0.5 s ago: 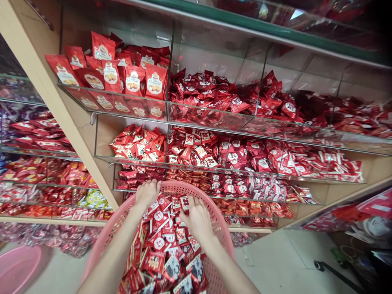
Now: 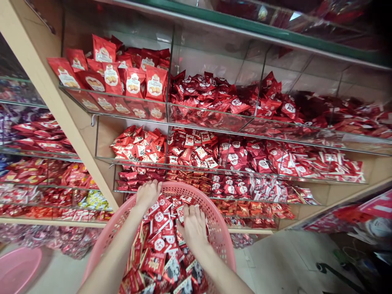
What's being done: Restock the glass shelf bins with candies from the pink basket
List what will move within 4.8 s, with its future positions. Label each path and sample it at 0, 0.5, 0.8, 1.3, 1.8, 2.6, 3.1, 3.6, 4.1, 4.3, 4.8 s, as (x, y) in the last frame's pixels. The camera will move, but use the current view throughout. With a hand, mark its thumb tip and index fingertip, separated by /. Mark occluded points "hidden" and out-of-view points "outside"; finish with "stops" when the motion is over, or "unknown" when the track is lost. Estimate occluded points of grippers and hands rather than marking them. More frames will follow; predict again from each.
pink plastic basket of candies: (160, 249) (161, 244) (162, 242) (163, 237) (163, 242) (162, 245) (163, 241) (162, 245) (162, 245) (161, 245) (162, 239)
small red and white candy packet: (182, 213) (185, 202) (200, 163) (201, 156) (203, 156) hidden hidden hidden hidden hidden hidden
small red and white candy packet: hidden hidden hidden hidden (189, 210) (189, 209) (208, 158) (205, 159) (209, 161) hidden hidden
small red and white candy packet: hidden hidden hidden hidden hidden hidden hidden hidden hidden (199, 181) (195, 200)
right hand: (181, 220)/(184, 206) (179, 211)/(185, 198) (200, 170)/(197, 163) (197, 165)/(195, 158) (200, 159)/(202, 157) (190, 200)/(191, 200) (207, 157)/(209, 153) (205, 162)/(206, 156) (208, 163)/(210, 157) (198, 183)/(198, 176) (196, 201)/(194, 197)

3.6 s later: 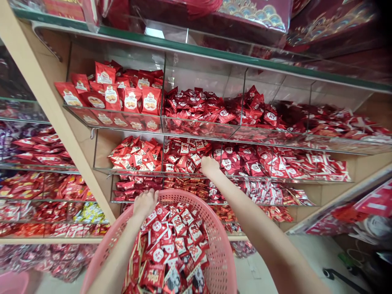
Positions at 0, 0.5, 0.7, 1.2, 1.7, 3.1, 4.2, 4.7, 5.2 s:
small red and white candy packet: hidden hidden (195, 188) (193, 207) (198, 161) hidden hidden hidden hidden
small red and white candy packet: hidden hidden hidden hidden hidden (174, 206) (190, 163) (191, 163) hidden
right hand: (201, 169)/(202, 163) (203, 170)/(205, 164) (194, 190)/(195, 183) (193, 208)/(192, 205) (196, 161)/(201, 159) (175, 210)/(172, 203) (185, 164)/(193, 159) (188, 165)/(190, 162) (194, 177)/(191, 168)

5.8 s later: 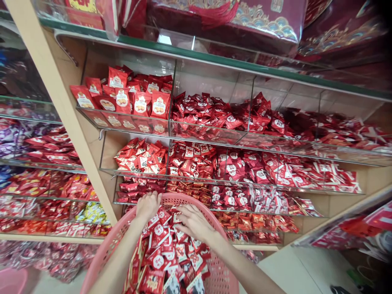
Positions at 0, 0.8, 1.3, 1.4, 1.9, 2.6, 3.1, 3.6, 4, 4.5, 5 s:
pink plastic basket of candies: (163, 258) (162, 260) (162, 262) (162, 263) (162, 263) (162, 262) (162, 261) (163, 259) (163, 258) (161, 267) (160, 271)
small red and white candy packet: (177, 219) (188, 164) (198, 159) (198, 159) (199, 157) (203, 158) hidden hidden hidden hidden hidden
small red and white candy packet: hidden hidden hidden hidden hidden hidden (184, 205) (191, 176) (187, 165) hidden hidden
right hand: (177, 224)/(176, 219) (182, 164)/(193, 159) (189, 163)/(199, 158) (190, 162)/(200, 158) (196, 157)/(199, 159) (206, 158)/(207, 156) (190, 208)/(182, 203) (192, 182)/(184, 176) (186, 174)/(187, 162) (189, 194)/(188, 174) (198, 260)/(184, 237)

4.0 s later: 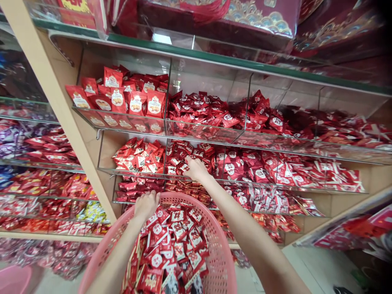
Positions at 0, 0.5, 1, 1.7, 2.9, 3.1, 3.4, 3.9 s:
pink plastic basket of candies: (161, 257) (159, 266) (157, 270) (158, 269) (160, 260) (160, 258) (159, 260) (158, 266)
white candy packet with red print: hidden hidden hidden hidden hidden hidden (210, 166) (197, 202)
right hand: (184, 174)/(185, 161) (186, 194)/(185, 174) (195, 259)/(181, 236) (212, 236)/(194, 219) (210, 187)/(203, 181) (210, 166)/(206, 164) (209, 167)/(210, 169) (206, 202)/(209, 208)

